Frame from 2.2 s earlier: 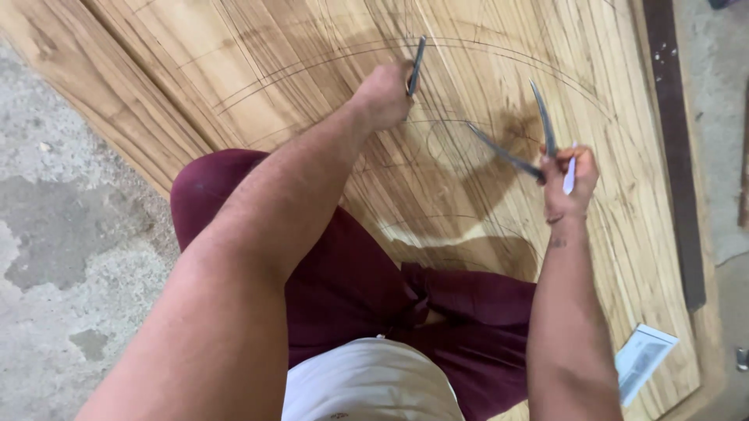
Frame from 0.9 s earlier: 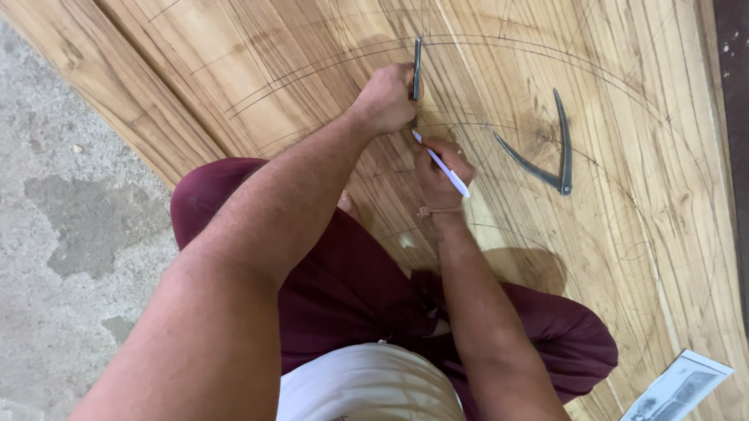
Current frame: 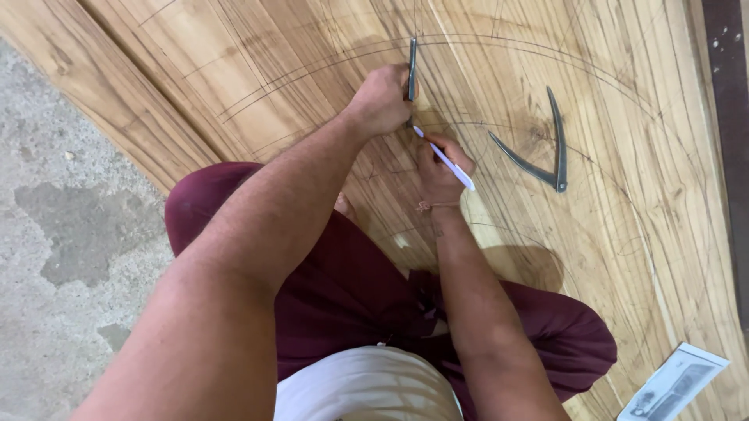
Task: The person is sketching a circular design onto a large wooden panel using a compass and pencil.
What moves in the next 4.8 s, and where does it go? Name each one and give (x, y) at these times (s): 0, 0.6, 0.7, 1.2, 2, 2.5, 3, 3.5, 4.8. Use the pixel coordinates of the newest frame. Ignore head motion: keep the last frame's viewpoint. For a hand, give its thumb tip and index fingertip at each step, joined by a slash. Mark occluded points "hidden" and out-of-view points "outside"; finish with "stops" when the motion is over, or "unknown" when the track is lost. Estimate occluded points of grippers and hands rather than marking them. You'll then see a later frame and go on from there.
light purple pen: (445, 158) (443, 158) (445, 160) (418, 192) (415, 185) (395, 164) (393, 164) (394, 168) (377, 167)
thin metal chisel: (412, 75) (412, 72) (411, 72) (411, 49) (291, 24) (301, 39) (300, 47) (335, 73) (338, 75)
left hand: (405, 102)/(407, 88) (405, 102)/(408, 88) (406, 102)/(406, 87) (402, 80)/(408, 59) (294, 70)/(295, 54) (301, 73)/(301, 58) (319, 90)/(310, 73) (343, 110)/(340, 97) (342, 107)/(340, 96)
right hand: (427, 140)/(428, 134) (426, 140)/(425, 136) (427, 142)/(425, 138) (400, 175)/(399, 171) (395, 169)/(400, 161) (375, 150)/(375, 145) (370, 147)/(372, 144) (373, 151)/(373, 147) (365, 150)/(362, 143)

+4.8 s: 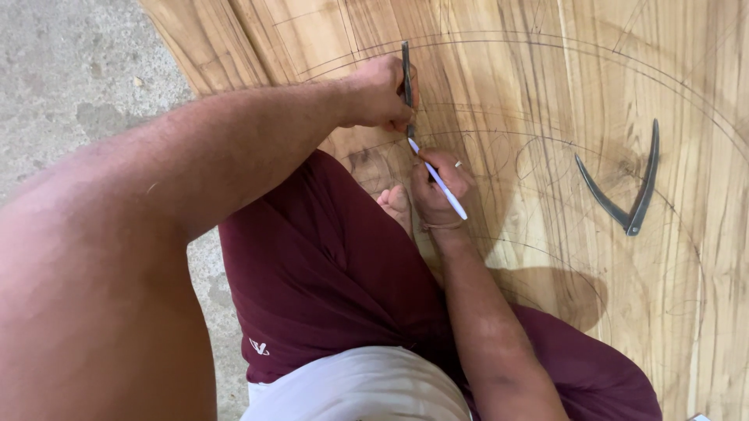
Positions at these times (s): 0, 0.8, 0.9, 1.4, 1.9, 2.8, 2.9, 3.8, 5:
light purple pen: (438, 179) (453, 182) (456, 180) (448, 178) (466, 183) outside outside hidden outside
thin metal chisel: (407, 87) (407, 90) (409, 87) (406, 86) (401, 92) (146, 142) (140, 120) hidden (539, 387)
left hand: (408, 117)/(407, 108) (411, 121)/(407, 109) (411, 120)/(408, 109) (408, 119)/(407, 108) (405, 117)/(402, 106) (136, 141)/(140, 132) (112, 128)/(132, 122) unknown
right hand: (427, 161)/(425, 154) (433, 160)/(434, 155) (439, 159)/(439, 154) (432, 159)/(432, 153) (447, 167)/(448, 162) outside outside outside outside

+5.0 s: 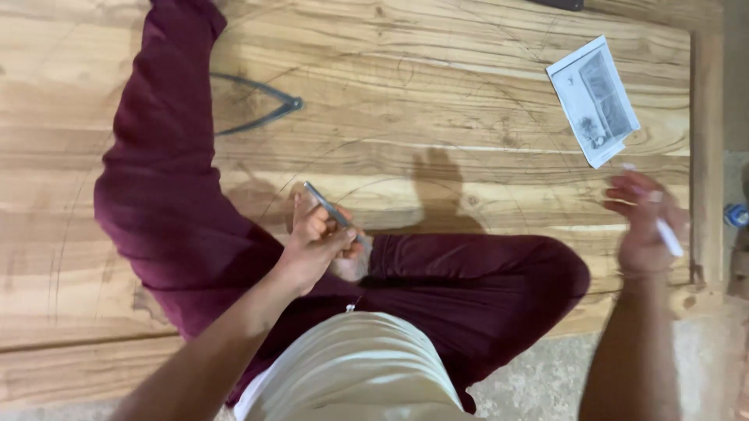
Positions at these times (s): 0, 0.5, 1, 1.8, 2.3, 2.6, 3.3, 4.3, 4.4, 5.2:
light purple pen: (660, 225) (511, 140) (502, 129) (467, 81) (466, 85) (468, 91) (466, 99) stops
thin metal chisel: (334, 212) (395, 106) (415, 31) (348, 22) (354, 24) (413, 22) (460, 39) (458, 42) stops
left hand: (350, 229)/(348, 219) (404, 120)/(402, 109) (428, 50)/(425, 35) (363, 35)/(359, 21) (368, 37)/(363, 23) (423, 41)/(423, 29) (458, 55)/(459, 49) (459, 58)/(458, 53) stops
right hand: (652, 195)/(632, 179) (503, 127)/(500, 122) (485, 122)/(485, 116) (456, 73)/(456, 71) (458, 74)/(458, 74) (461, 78)/(461, 77) (459, 87)/(461, 82) stops

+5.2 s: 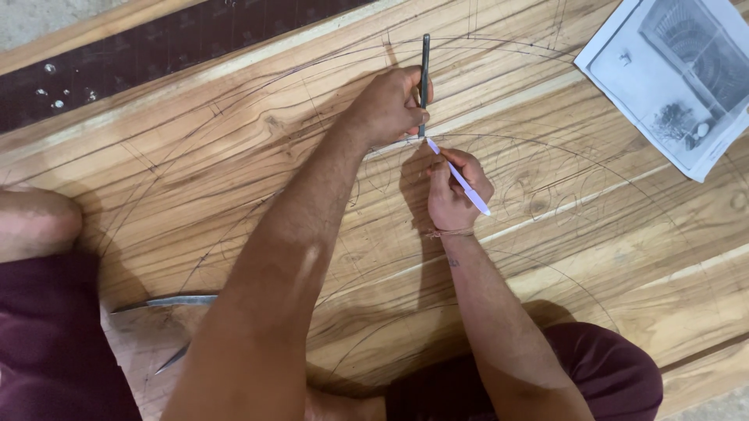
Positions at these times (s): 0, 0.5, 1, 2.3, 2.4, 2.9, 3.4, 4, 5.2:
light purple pen: (459, 177) (455, 178) (450, 174) (518, 169) (520, 169) (524, 166) (522, 164) (534, 168) (529, 167)
thin metal chisel: (424, 84) (423, 85) (419, 84) (418, 75) (417, 74) (415, 75) (408, 76) (505, 74) (497, 77)
left hand: (428, 114)/(427, 102) (427, 115)/(427, 102) (424, 115)/(422, 102) (426, 106)/(423, 95) (424, 105)/(422, 94) (421, 105)/(420, 95) (416, 106)/(414, 95) (501, 101)/(502, 95) (493, 103)/(496, 95)
right hand: (441, 157)/(442, 151) (440, 158)/(440, 151) (437, 158)/(439, 149) (503, 155)/(504, 146) (505, 155)/(507, 146) (509, 150)/(509, 144) (505, 146)/(507, 134) (512, 150)/(511, 145) (511, 148)/(510, 141)

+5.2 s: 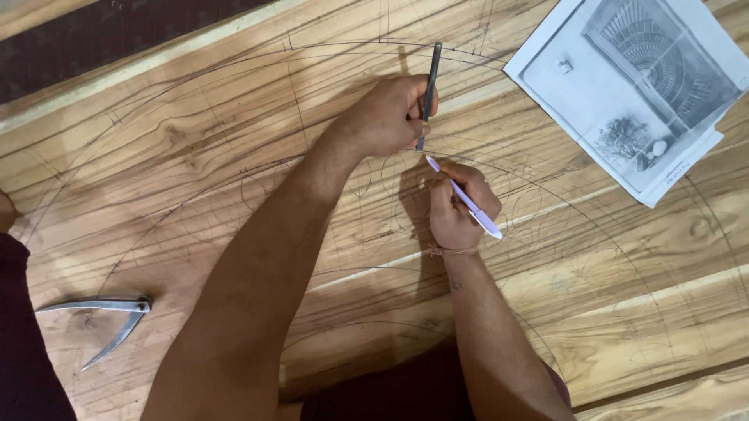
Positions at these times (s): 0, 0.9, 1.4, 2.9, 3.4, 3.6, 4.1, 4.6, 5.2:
light purple pen: (465, 196) (461, 195) (453, 205) (530, 202) (525, 200) (528, 201) (497, 186) (519, 185) (539, 182)
right hand: (446, 174)/(443, 166) (444, 171)/(441, 159) (429, 187)/(424, 179) (509, 186)/(512, 177) (504, 185)/(508, 175) (507, 186)/(511, 174) (477, 174)/(479, 161) (500, 176)/(496, 164) (517, 170)/(512, 164)

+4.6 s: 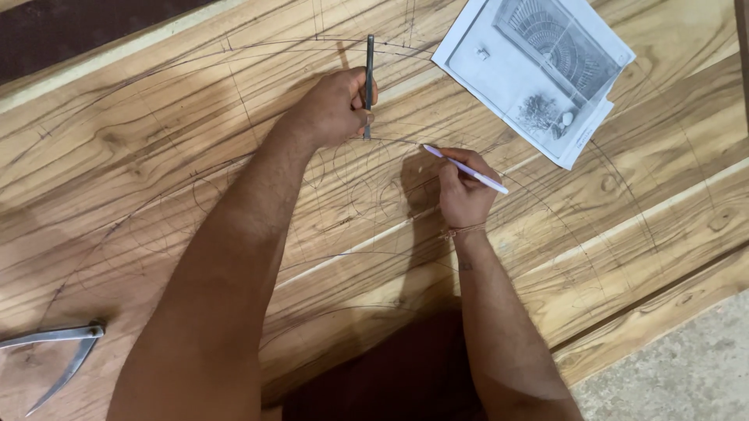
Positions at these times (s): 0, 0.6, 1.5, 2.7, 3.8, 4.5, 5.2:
light purple pen: (466, 170) (483, 165) (477, 153) (478, 161) (475, 169) (478, 169) (490, 171)
thin metal chisel: (369, 85) (365, 86) (365, 71) (352, 79) (357, 87) (359, 93) (409, 103)
left hand: (371, 114)/(369, 107) (369, 114)/(365, 107) (363, 102)/(368, 87) (355, 112)/(355, 101) (359, 117)/(359, 106) (362, 119)/(360, 108) (411, 122)/(413, 107)
right hand: (448, 162)/(443, 151) (463, 156)/(458, 151) (450, 146)/(453, 145) (457, 149)/(455, 149) (456, 155)/(455, 154) (455, 158)/(454, 156) (469, 158)/(469, 163)

